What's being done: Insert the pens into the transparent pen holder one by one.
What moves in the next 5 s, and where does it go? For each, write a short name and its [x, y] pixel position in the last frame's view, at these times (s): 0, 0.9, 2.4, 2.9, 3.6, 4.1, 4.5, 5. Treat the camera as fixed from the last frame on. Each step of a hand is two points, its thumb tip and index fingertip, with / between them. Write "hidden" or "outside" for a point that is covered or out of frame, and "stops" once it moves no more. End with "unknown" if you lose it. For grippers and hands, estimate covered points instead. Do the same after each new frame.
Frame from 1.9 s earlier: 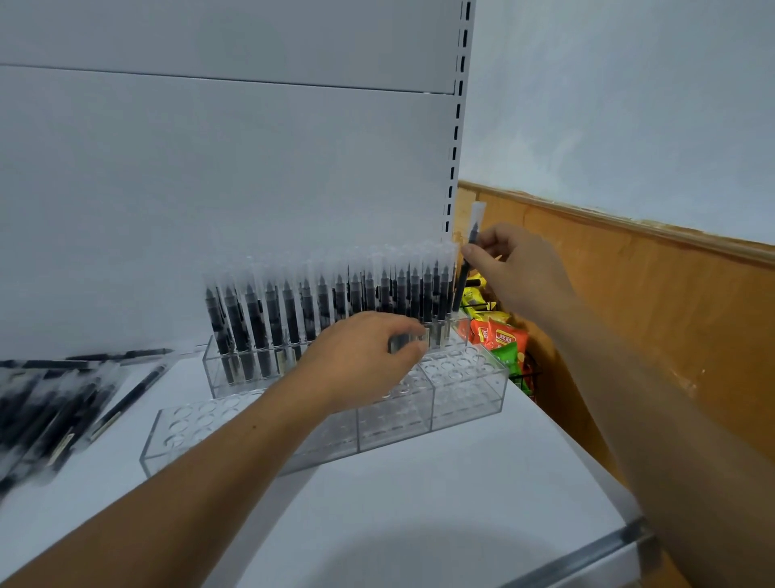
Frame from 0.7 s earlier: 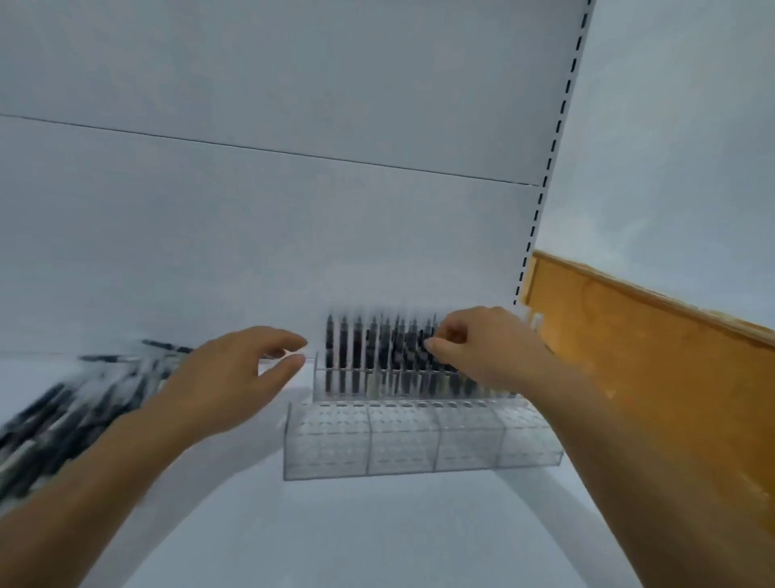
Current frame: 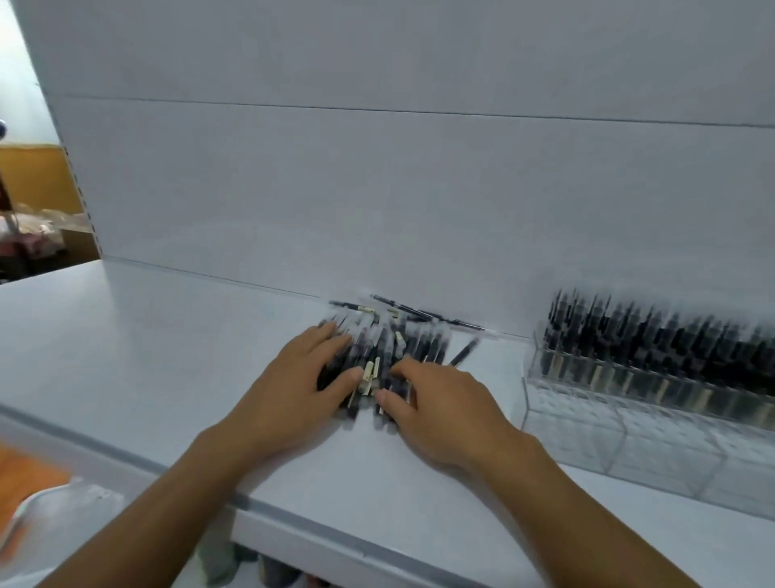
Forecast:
black pen with clear cap: hidden [388, 382] [426, 315] [667, 320] [617, 301] [574, 334] stops
black pen with clear cap: hidden hidden [360, 305] [510, 339] [515, 318] [527, 318] [532, 316] [539, 318]
black pen with clear cap: hidden hidden [350, 301] [498, 337] [505, 317] [516, 315] [521, 314] [526, 315]
left hand: [360, 367]/[354, 328] [313, 327]/[314, 335] [356, 305]/[361, 311] [509, 350]/[518, 351] [511, 334]/[521, 334] [518, 335]/[530, 333] [525, 334]/[534, 332] [529, 337]/[539, 333]
right hand: [374, 387]/[386, 386] [375, 376]/[387, 356] [408, 335]/[408, 341] [638, 338]/[634, 344] [586, 322]/[584, 320] [552, 349]/[560, 354] [563, 341]/[564, 351] [562, 357]/[560, 360]

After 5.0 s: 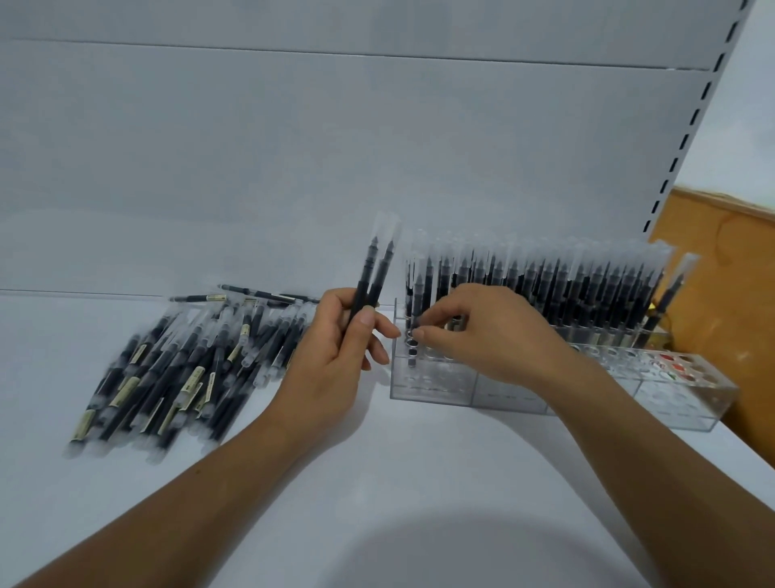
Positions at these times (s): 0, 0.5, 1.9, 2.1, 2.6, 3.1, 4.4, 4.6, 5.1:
black pen with clear cap: [377, 286] [433, 276] [426, 304] stops
black pen with clear cap: [363, 285] [375, 287] [360, 299] [354, 295] [402, 299] [458, 278] [441, 306] stops
transparent pen holder: [557, 379] [557, 379] [539, 367] stops
left hand: [368, 309]/[379, 303] [375, 308]/[390, 310] [424, 357]/[383, 321] [421, 349]/[374, 314] [444, 369]/[398, 327] [419, 357]/[396, 319] [299, 331]/[294, 329] [311, 343]/[293, 341] [309, 344]/[292, 339]
right hand: [411, 324]/[413, 327] [424, 276]/[418, 289] [408, 305]/[433, 328] [410, 312]/[425, 330] [401, 297]/[400, 310] [458, 263]/[464, 274] [266, 400]/[287, 356] [276, 403]/[296, 376] [283, 402]/[304, 401]

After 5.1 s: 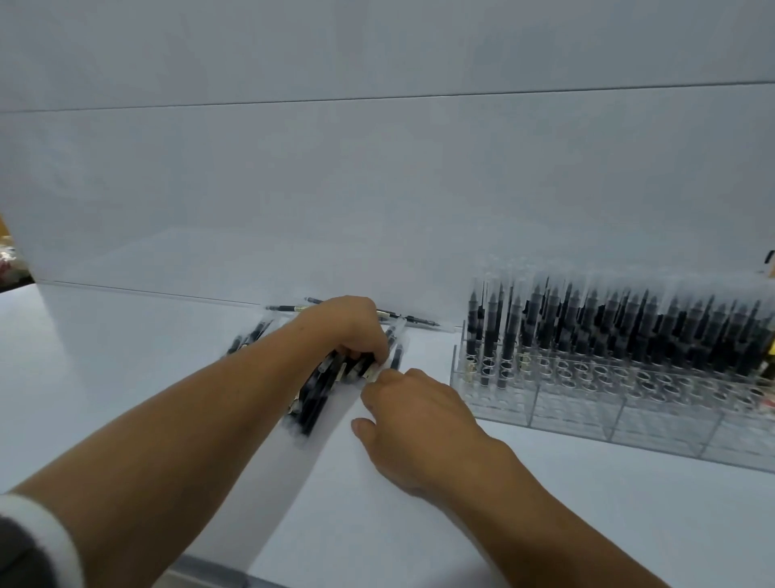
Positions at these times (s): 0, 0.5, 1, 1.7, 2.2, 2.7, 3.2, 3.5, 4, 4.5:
black pen with clear cap: [378, 376] [374, 405] [377, 357] [571, 285] [558, 291] [529, 326] [530, 327] [529, 330] stops
black pen with clear cap: hidden [363, 359] [358, 291] [496, 306] [505, 350] [513, 350] [508, 349] [502, 353] [601, 288] [576, 301]
black pen with clear cap: hidden [346, 359] [351, 284] [482, 293] [491, 335] [503, 331] [500, 330] [492, 337] [488, 317] [496, 323]
left hand: [378, 357]/[364, 351] [381, 349]/[364, 350] [359, 288]/[368, 285] [490, 317]/[504, 302] [503, 358]/[513, 340] [518, 355]/[530, 333] [509, 355]/[518, 331] [502, 358]/[512, 329] [485, 342]/[498, 323] [492, 349]/[503, 330]
right hand: [354, 407]/[371, 409] [346, 397]/[365, 397] [369, 373]/[368, 355] [565, 282]/[568, 296] [546, 297]/[554, 303] [518, 328]/[537, 342] [536, 299]/[543, 339] [510, 330]/[504, 330] [610, 266]/[616, 271] [574, 288]/[584, 292]

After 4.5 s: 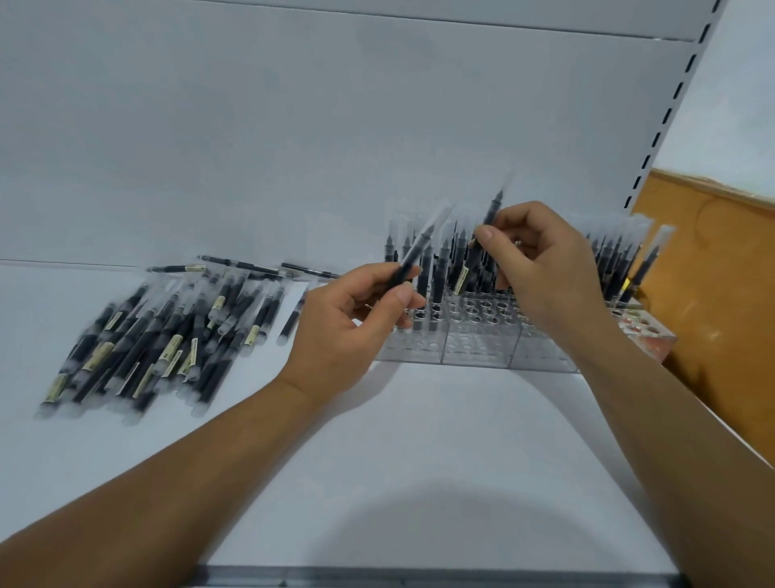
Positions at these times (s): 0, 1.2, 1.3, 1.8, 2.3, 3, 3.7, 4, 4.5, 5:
black pen with clear cap: [482, 236] [456, 276] [456, 276] [456, 276] [456, 276] hidden hidden hidden hidden hidden
black pen with clear cap: [408, 262] [526, 214] [523, 228] [488, 256] [471, 276] hidden hidden hidden hidden hidden
black pen with clear cap: [312, 270] [312, 270] [312, 270] [312, 270] [312, 270] [312, 270] [292, 269] [300, 276] [186, 295] [198, 256]
black pen with clear cap: [294, 315] [294, 315] [294, 315] [294, 315] [294, 315] [305, 309] [217, 256] [129, 251] [59, 324] [49, 310]
left hand: [405, 288]/[415, 268] [423, 297]/[375, 246] [429, 313]/[381, 259] [425, 313]/[383, 281] [414, 291]/[383, 280] [313, 315]/[286, 307] [215, 265]/[199, 278] [136, 261]/[142, 277] [109, 322]/[65, 347] [79, 316]/[68, 332]
right hand: [480, 225]/[489, 228] [543, 186]/[548, 203] [534, 190]/[544, 206] [480, 236]/[495, 245] [467, 253]/[501, 290] [329, 289]/[309, 288] [319, 267]/[316, 274] [306, 273]/[304, 274] [210, 269]/[175, 257] [185, 262]/[178, 274]

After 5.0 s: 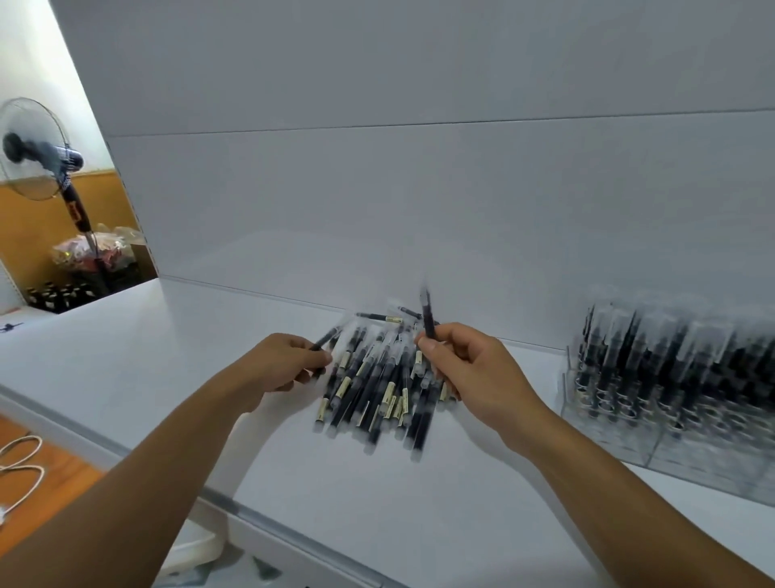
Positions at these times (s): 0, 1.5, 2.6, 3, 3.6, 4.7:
black pen with clear cap: [430, 333] [732, 383] hidden hidden hidden hidden
black pen with clear cap: [314, 349] [705, 395] outside outside hidden hidden
black pen with clear cap: [322, 358] [655, 397] [683, 416] [680, 423] [696, 445] outside
left hand: [331, 357]/[324, 367] [682, 428]/[689, 418] [705, 437]/[698, 434] [718, 442]/[707, 439] [745, 469]/[736, 455] [715, 487]/[698, 422]
right hand: [420, 337]/[414, 345] [708, 394]/[728, 406] outside [738, 396]/[764, 418] [701, 445]/[676, 408] outside

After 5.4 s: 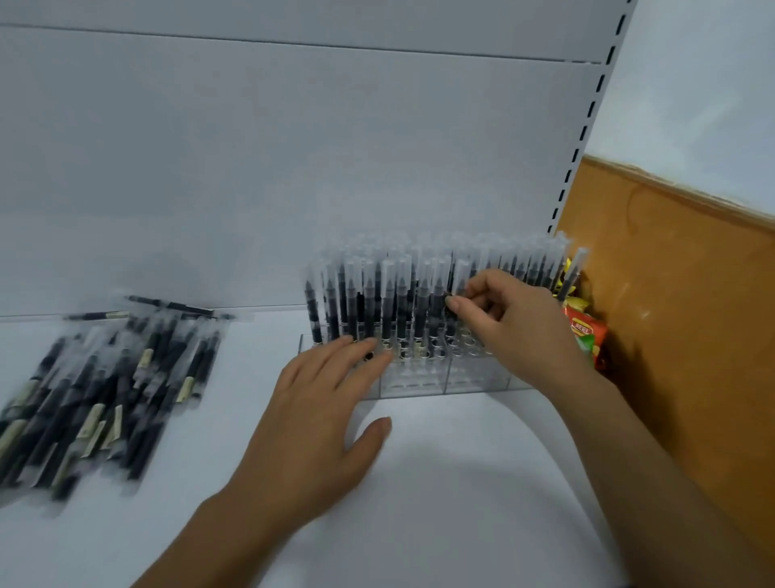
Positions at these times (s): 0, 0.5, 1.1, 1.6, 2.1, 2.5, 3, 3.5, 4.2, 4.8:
black pen with clear cap: hidden hidden hidden [175, 381] [174, 364] [128, 350] [90, 328] [256, 261] [515, 271] [473, 303]
pair of black pens: hidden hidden hidden [57, 390] [16, 378] outside outside [235, 323] [435, 348] [437, 350]
left hand: [393, 418]/[394, 350] [108, 367]/[120, 333] [79, 405]/[71, 353] [79, 371]/[69, 338] [27, 351]/[45, 331] outside outside [236, 320]/[258, 297] [431, 359]/[442, 330] [434, 360]/[446, 335]
right hand: [447, 300]/[460, 304] [179, 423]/[177, 386] [109, 429]/[122, 375] [140, 378]/[160, 385] [175, 356]/[166, 350] [146, 360]/[140, 364] [122, 359]/[103, 357] [257, 317]/[264, 317] [494, 288]/[498, 274] [467, 310]/[468, 309]

